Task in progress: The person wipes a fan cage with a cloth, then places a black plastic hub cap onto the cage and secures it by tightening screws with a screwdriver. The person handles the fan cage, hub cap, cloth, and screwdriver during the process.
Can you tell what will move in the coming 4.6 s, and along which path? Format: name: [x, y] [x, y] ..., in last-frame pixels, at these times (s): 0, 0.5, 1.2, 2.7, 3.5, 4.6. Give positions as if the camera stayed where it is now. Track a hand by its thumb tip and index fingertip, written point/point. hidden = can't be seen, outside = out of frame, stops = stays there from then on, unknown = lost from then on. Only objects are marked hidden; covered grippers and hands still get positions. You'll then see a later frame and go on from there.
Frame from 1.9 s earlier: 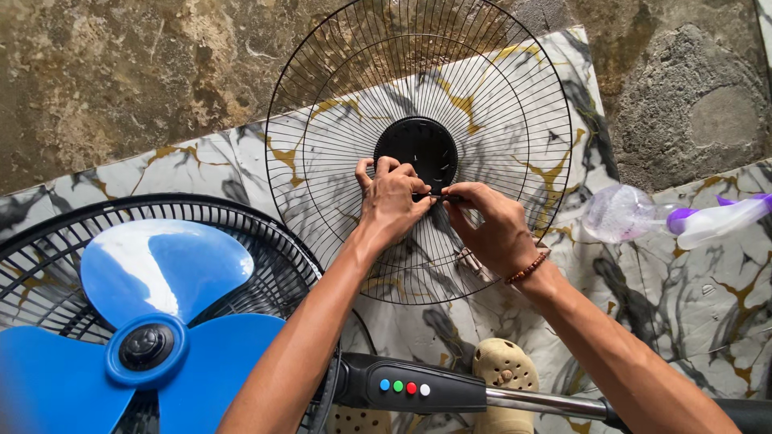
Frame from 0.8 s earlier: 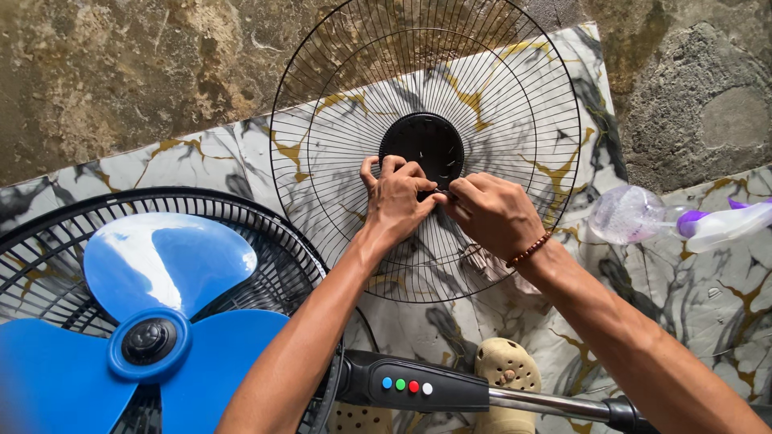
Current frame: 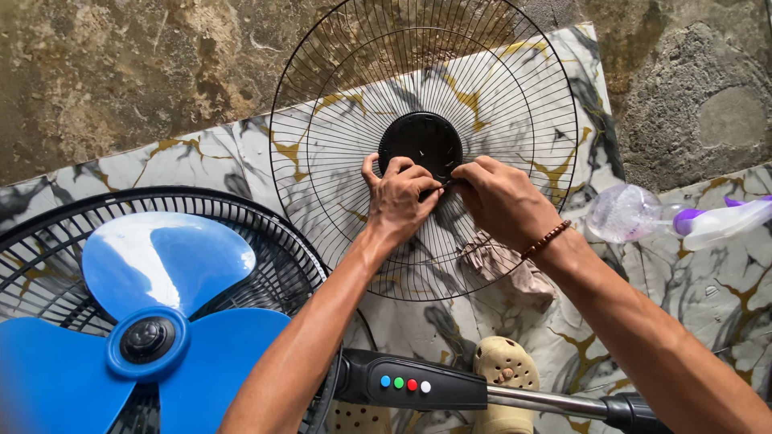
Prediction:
right hand: [454, 190]/[455, 175] [436, 186]/[464, 191] [449, 187]/[473, 193] [449, 197]/[472, 199] [453, 196]/[468, 191] [454, 189]/[465, 194]

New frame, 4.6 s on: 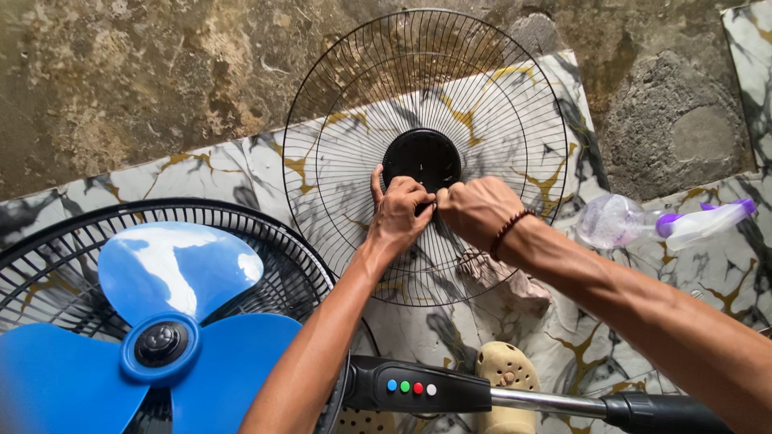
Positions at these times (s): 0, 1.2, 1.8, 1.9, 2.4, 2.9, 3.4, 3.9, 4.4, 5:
black wire fan cage with hub cap: [423, 160] [423, 158] [429, 171] [429, 170] [430, 170] [424, 167] [423, 168] [425, 167] [414, 163] [400, 168]
small screwdriver: [439, 201] [439, 208] [468, 188] [473, 181] [496, 181] [491, 170] [490, 162] [541, 106] [529, 217] [528, 165]
left hand: [433, 209]/[432, 202] [432, 207]/[431, 198] [423, 177]/[415, 169] [422, 178]/[415, 179] [407, 161]/[405, 157] [412, 168]/[419, 166] [417, 169]/[416, 176] [427, 140]/[423, 134] [419, 156]/[413, 154] [429, 201]/[422, 186]
right hand: [451, 203]/[462, 208] [439, 211]/[458, 234] [475, 193]/[490, 194] [480, 187]/[492, 189] [500, 185]/[506, 186] [494, 174]/[500, 175] [494, 162]/[501, 166] [548, 106]/[552, 110] [530, 219]/[540, 217] [529, 165]/[528, 170]

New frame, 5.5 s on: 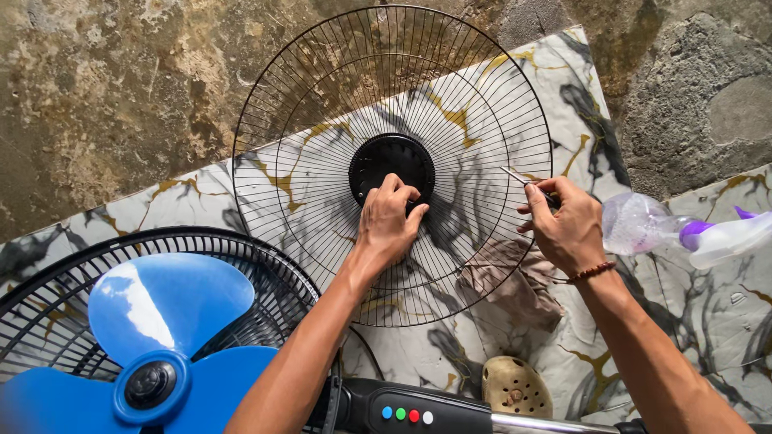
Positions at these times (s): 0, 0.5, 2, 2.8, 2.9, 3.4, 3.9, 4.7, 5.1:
small screwdriver: [531, 184] [526, 193] [529, 172] [530, 171] [530, 170] [531, 170] [531, 169] [528, 176] [497, 179]
left hand: [424, 210]/[416, 199] [424, 209]/[415, 202] [425, 205]/[423, 195] [417, 183]/[419, 178] [420, 192]/[422, 187] [427, 197]/[430, 194] stops
right hand: [527, 187]/[529, 191] [525, 193]/[530, 199] [525, 170]/[531, 178] [527, 170]/[534, 177] [527, 168]/[534, 175] [528, 170]/[534, 175] [529, 168]/[535, 174] [526, 177]/[535, 179] [500, 187]/[507, 180]

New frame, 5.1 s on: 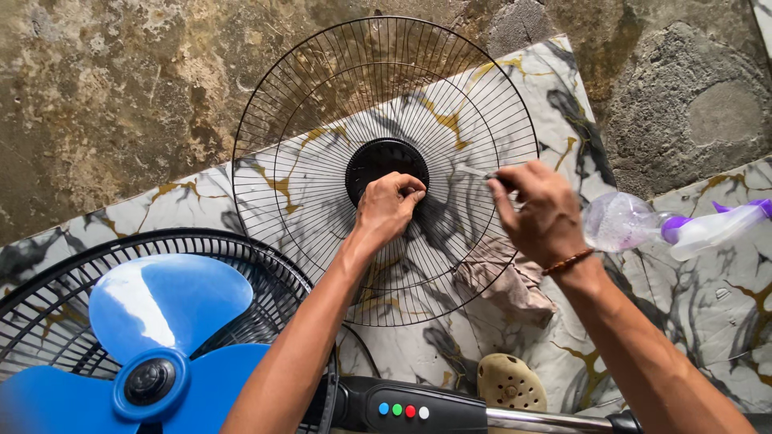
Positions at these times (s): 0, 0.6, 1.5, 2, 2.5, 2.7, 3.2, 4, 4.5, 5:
small screwdriver: [489, 176] [445, 197] [431, 195] [430, 192] [428, 194] [424, 194] [424, 191] [432, 190] [426, 194] [418, 193]
right hand: [492, 184]/[499, 177] [446, 202]/[448, 195] [429, 200]/[452, 204] [428, 191]/[445, 184] [435, 194]/[447, 192] [422, 193]/[446, 204] [424, 191]/[444, 202] [432, 187]/[459, 190] [426, 186]/[449, 214] [428, 204]/[440, 203]

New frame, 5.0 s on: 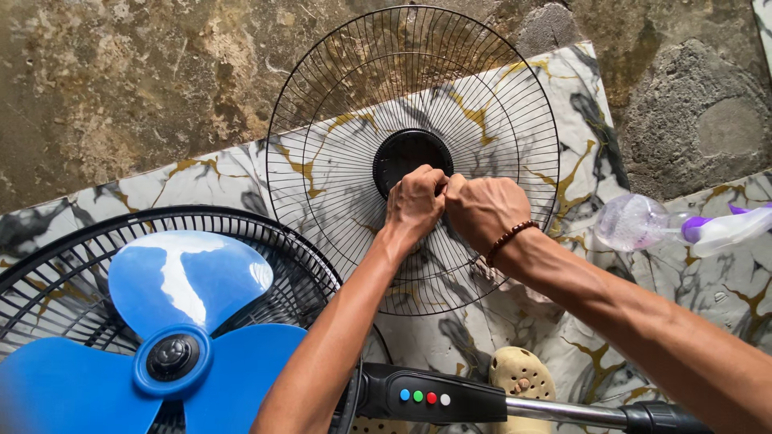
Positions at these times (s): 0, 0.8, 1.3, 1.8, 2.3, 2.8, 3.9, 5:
small screwdriver: [449, 184] [457, 183] [460, 187] [455, 180] [455, 180] [454, 180] [455, 186] [466, 184]
right hand: [459, 196]/[469, 196] [465, 183]/[484, 195] [471, 191]/[483, 186] [460, 171]/[476, 189] [465, 191]/[472, 184] [454, 174]/[473, 188] [455, 183]/[476, 201] [466, 190]/[487, 183]

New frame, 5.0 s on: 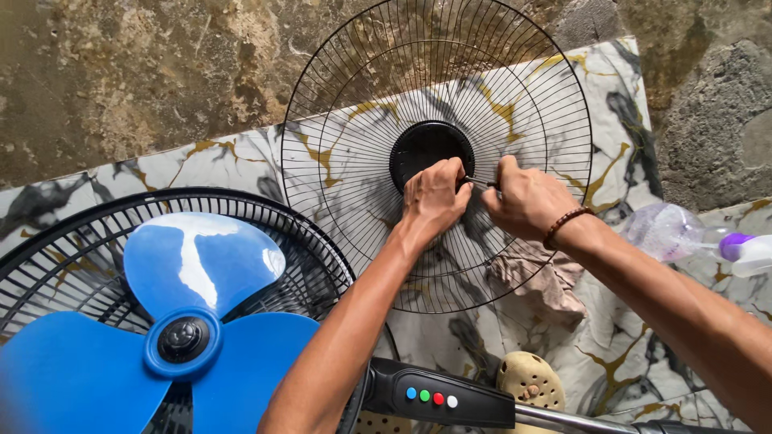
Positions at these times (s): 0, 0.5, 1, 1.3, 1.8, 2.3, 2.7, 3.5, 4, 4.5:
black wire fan cage with hub cap: [434, 156] [433, 158] [432, 158] [430, 155] [428, 161] [462, 182] [487, 188] [476, 174] [475, 172] [484, 172]
small screwdriver: [486, 183] [470, 181] [481, 184] [471, 180] [479, 184] [521, 178] [521, 200] [548, 185] [519, 226] [579, 187]
left hand: [467, 185]/[456, 180] [464, 189]/[454, 185] [466, 188]/[455, 185] [465, 188]/[455, 183] [465, 192]/[454, 183] [482, 225]/[473, 211] [461, 177]/[451, 170] [455, 182]/[455, 184] [457, 169]/[457, 170] [472, 182]/[465, 180]
right hand: [486, 190]/[508, 184] [473, 190]/[487, 196] [490, 194]/[505, 196] [490, 200]/[496, 199] [478, 176]/[494, 201] [524, 183]/[530, 194] [524, 203]/[529, 212] [546, 187]/[549, 196] [522, 226]/[520, 240] [580, 195]/[575, 198]

